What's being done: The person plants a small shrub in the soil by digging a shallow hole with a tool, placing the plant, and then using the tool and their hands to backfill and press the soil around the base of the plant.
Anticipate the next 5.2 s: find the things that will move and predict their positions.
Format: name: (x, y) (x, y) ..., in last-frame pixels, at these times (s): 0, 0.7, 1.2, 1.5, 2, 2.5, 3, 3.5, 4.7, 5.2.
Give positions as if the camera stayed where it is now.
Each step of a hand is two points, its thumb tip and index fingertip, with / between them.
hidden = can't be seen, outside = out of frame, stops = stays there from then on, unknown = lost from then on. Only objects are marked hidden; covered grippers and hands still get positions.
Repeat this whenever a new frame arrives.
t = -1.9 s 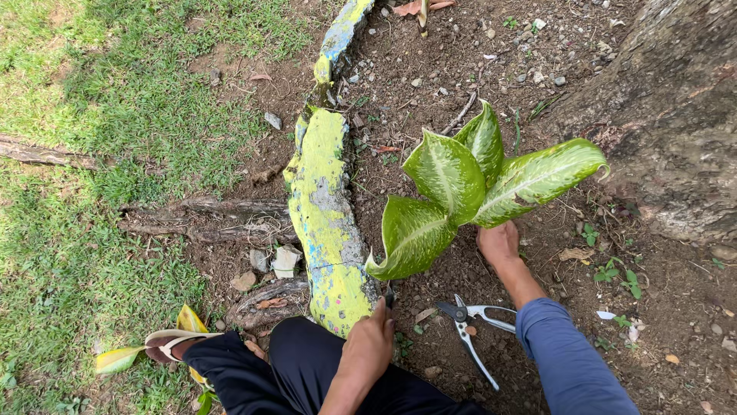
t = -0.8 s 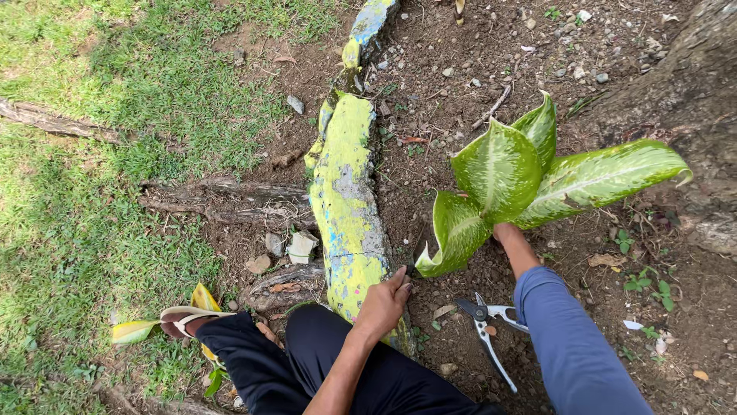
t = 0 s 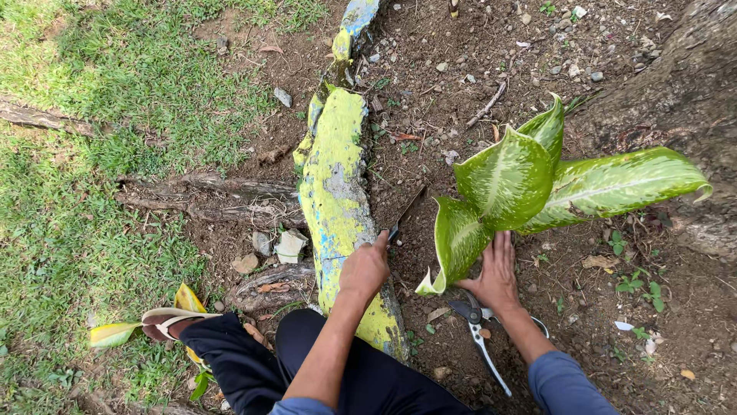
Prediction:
large knife with wooden handle: (394, 229) (400, 254) (401, 237) (401, 251) (393, 279) (409, 264) (390, 249) (402, 250) (403, 233) (391, 249)
left hand: (382, 251)/(384, 230) (389, 289)/(386, 258) (395, 255)/(391, 230) (387, 272)/(392, 251) (384, 300)/(384, 278) (403, 278)/(404, 254) (380, 267)/(382, 244) (396, 266)/(396, 251) (401, 264)/(394, 238) (384, 279)/(382, 251)
right hand: (450, 287)/(491, 233) (484, 246)/(485, 231) (420, 272)/(408, 253) (439, 271)/(430, 258) (495, 248)/(518, 223) (482, 226)/(482, 229) (479, 193)/(481, 183) (469, 189)/(475, 175) (504, 251)/(502, 253) (493, 225)/(494, 216)

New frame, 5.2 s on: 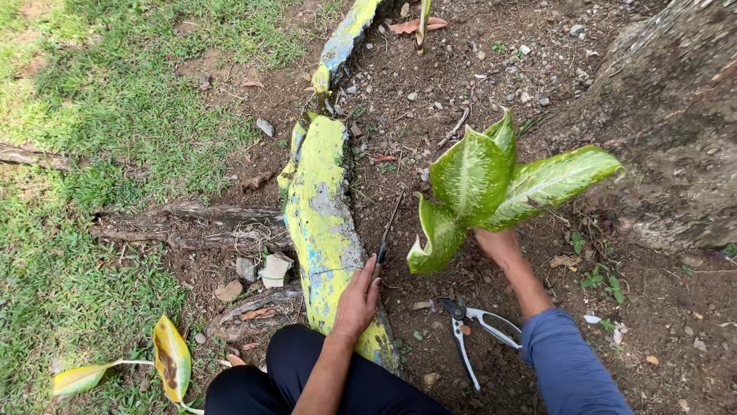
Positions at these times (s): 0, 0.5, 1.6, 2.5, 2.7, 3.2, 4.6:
large knife with wooden handle: (381, 252) (369, 278) (374, 263) (367, 272) (367, 274) (363, 276) (410, 311)
left hand: (377, 283)/(372, 255) (370, 289)/(364, 266) (374, 284)/(368, 257) (369, 283)/(362, 259) (369, 284)/(361, 260) (365, 285)/(358, 264) (412, 319)/(409, 299)
right hand: (472, 225)/(472, 217) (456, 233)/(467, 243) (458, 286)/(473, 285) (484, 246)/(475, 249) (461, 262)/(462, 264) (495, 254)/(505, 251) (521, 258)/(536, 245)

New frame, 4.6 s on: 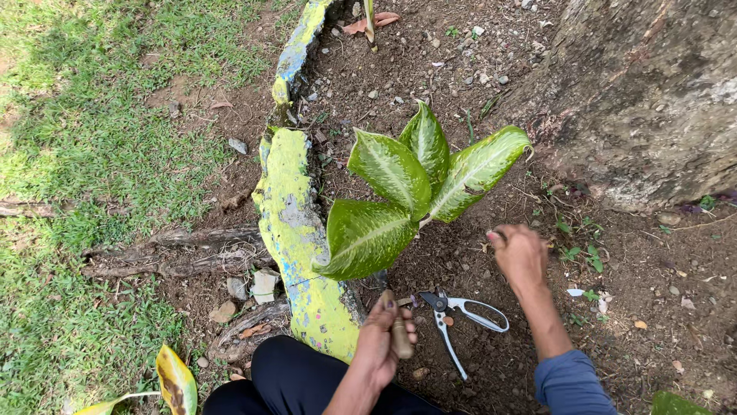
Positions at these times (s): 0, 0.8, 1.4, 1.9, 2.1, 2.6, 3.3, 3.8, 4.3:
large knife with wooden handle: (389, 303) (491, 236) (512, 205) (530, 203) (491, 225) (505, 205) (511, 196) (514, 189) (481, 136)
left hand: (391, 310)/(388, 292) (371, 275)/(360, 254) (388, 277)/(368, 245) (394, 276)/(368, 244) (393, 278)/(373, 248) (388, 275)/(370, 247) (388, 277)/(371, 250) (391, 277)/(372, 249) (392, 273)/(377, 246)
right hand: (493, 238)/(507, 223) (498, 241)/(497, 236) (471, 205)/(488, 216) (494, 199)/(504, 202) (465, 214)/(475, 222) (481, 202)/(491, 211) (487, 203)/(498, 211) (466, 184)/(478, 175) (446, 160)/(450, 139)

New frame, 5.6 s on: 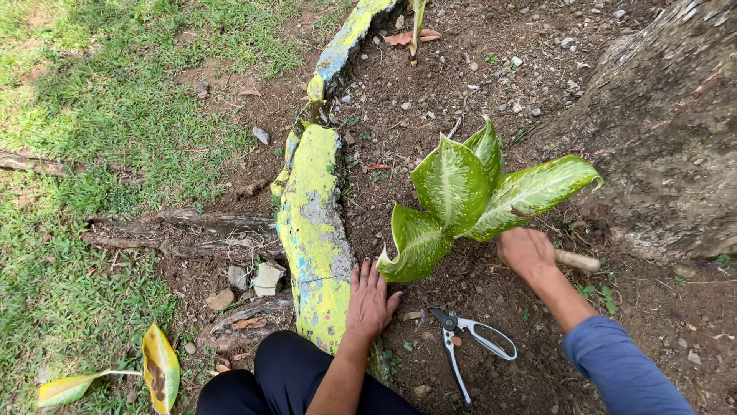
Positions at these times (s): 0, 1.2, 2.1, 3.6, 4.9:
large knife with wooden handle: (527, 249) (541, 241) (538, 254) (371, 286) (345, 295)
left hand: (400, 294)/(381, 263) (400, 295)/(381, 265) (401, 298)/(383, 265) (375, 291)/(373, 286) (335, 310)/(336, 292)
right hand: (509, 242)/(513, 249) (514, 239)/(517, 240) (524, 242)/(523, 247) (445, 268)/(454, 244) (450, 318)/(455, 250)

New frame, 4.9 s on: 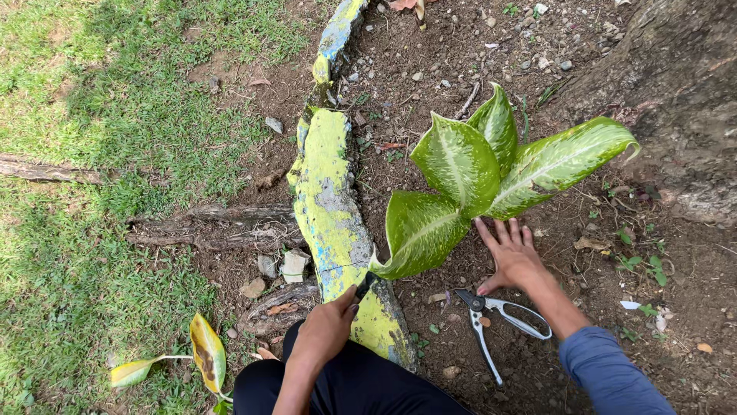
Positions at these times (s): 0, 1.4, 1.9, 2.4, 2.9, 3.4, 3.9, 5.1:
large knife with wooden handle: (364, 286) (377, 246) (392, 253) (397, 266) (380, 288) (383, 291) (397, 279) (394, 257)
left hand: (356, 303)/(356, 283) (373, 263)/(374, 241) (386, 265)/(387, 249) (396, 288)/(392, 278) (376, 306)/(375, 285) (383, 294)/(380, 280) (393, 292)/(392, 277) (402, 257)/(406, 244)
right hand: (482, 295)/(481, 222) (445, 277)/(448, 251) (461, 272)/(444, 271) (456, 259)/(452, 254) (500, 246)/(490, 248) (489, 298)/(487, 223) (488, 240)/(483, 215) (463, 199)/(464, 185)

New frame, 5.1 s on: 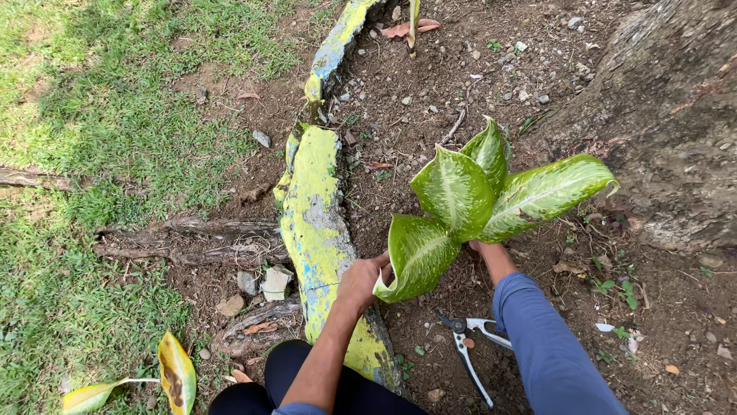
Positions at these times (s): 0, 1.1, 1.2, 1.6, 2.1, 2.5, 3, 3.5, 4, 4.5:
large knife with wooden handle: (385, 265) (368, 288) (367, 284) (366, 270) (365, 252) (365, 261) (367, 255) (364, 256) (365, 244) (361, 258)
left hand: (393, 266)/(396, 253) (369, 286)/(366, 286) (372, 287)/(368, 290) (356, 279)/(346, 284) (381, 254)/(375, 255) (357, 275)/(365, 254) (368, 264)/(367, 249) (356, 275)/(357, 256) (362, 258)/(363, 239) (356, 282)/(353, 263)
right hand: (452, 209)/(454, 195) (472, 244)/(469, 226) (463, 237)/(456, 219) (457, 212)/(451, 193) (436, 223)/(447, 201) (477, 215)/(471, 205) (426, 189)/(427, 171) (472, 194)/(470, 178) (449, 215)/(450, 202) (457, 232)/(455, 221)

